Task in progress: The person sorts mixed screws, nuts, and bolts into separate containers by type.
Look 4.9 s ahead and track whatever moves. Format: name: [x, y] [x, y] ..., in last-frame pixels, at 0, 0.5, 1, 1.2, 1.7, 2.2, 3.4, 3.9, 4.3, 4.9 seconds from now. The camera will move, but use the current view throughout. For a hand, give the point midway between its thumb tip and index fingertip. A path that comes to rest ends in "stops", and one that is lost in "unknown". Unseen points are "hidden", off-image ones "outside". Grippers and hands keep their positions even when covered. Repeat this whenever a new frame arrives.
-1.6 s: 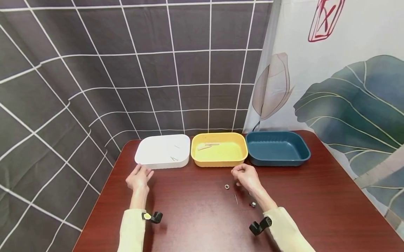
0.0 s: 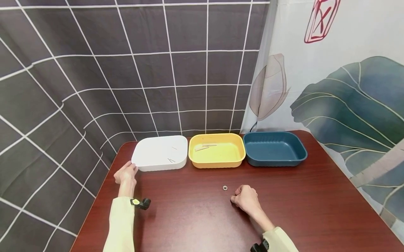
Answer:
left hand: [134, 164] [134, 164] [134, 164] [134, 164] [134, 164] [134, 165] [130, 170] [148, 168] [162, 167] [175, 167]
right hand: [238, 199] [239, 202] [230, 194] [218, 183] [190, 160] [177, 150] [214, 154] [240, 156] [255, 155] [280, 156]

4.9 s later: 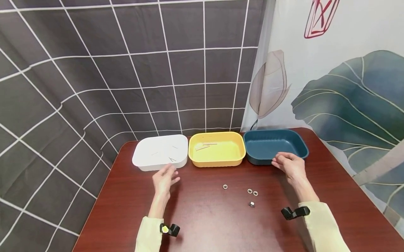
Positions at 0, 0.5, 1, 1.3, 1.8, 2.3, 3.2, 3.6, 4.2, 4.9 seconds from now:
silver hex nut: [225, 187] [225, 187] [225, 187] [225, 187] [225, 187] [225, 187] [225, 188] [227, 188] [231, 178] [237, 165]
left hand: [175, 167] [182, 169] [188, 172] [193, 174] [208, 177] [223, 182] [230, 189] [232, 190] [233, 189] [240, 167]
right hand: [280, 155] [308, 152] [316, 153] [312, 152] stops

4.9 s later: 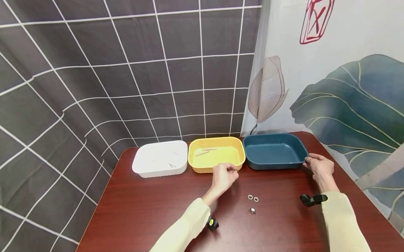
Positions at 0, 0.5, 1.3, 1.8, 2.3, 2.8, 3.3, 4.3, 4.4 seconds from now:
silver hex nut: [236, 170] hidden hidden [270, 158] stops
left hand: [240, 172] [252, 157] [259, 148] [250, 163] [251, 191] [255, 207] [258, 213] [257, 211] [257, 208]

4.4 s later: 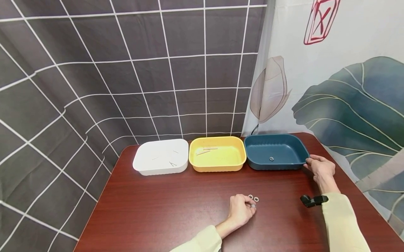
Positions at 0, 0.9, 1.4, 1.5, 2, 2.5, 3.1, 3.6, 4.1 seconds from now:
thick silver hex nut: [253, 206] [256, 171] [261, 159] [262, 158] hidden hidden hidden hidden hidden
left hand: [258, 208] [261, 172] [266, 159] [267, 157] [269, 151] [261, 153] [252, 180] [251, 191] [252, 195]

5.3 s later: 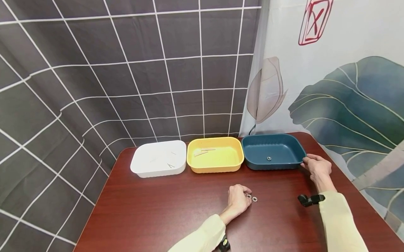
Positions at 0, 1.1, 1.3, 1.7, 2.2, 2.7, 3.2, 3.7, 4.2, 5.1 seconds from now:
silver hex nut: [249, 197] [250, 162] [255, 157] [260, 152] [256, 151] [253, 149] [250, 148] stops
left hand: [253, 198] [256, 162] [260, 157] [265, 153] [264, 149] [260, 148] [254, 169] [254, 190] [256, 196] [260, 199]

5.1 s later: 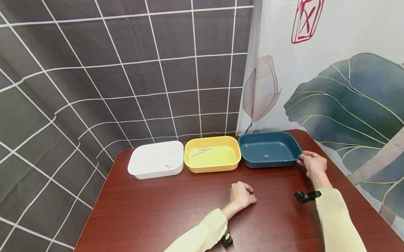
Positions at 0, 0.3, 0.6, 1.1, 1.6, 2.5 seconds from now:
silver hex nut: [252, 196] [252, 196] [253, 194] [249, 171] [252, 156] hidden
left hand: [257, 197] [257, 199] [256, 198] [253, 173] [257, 158] [261, 148]

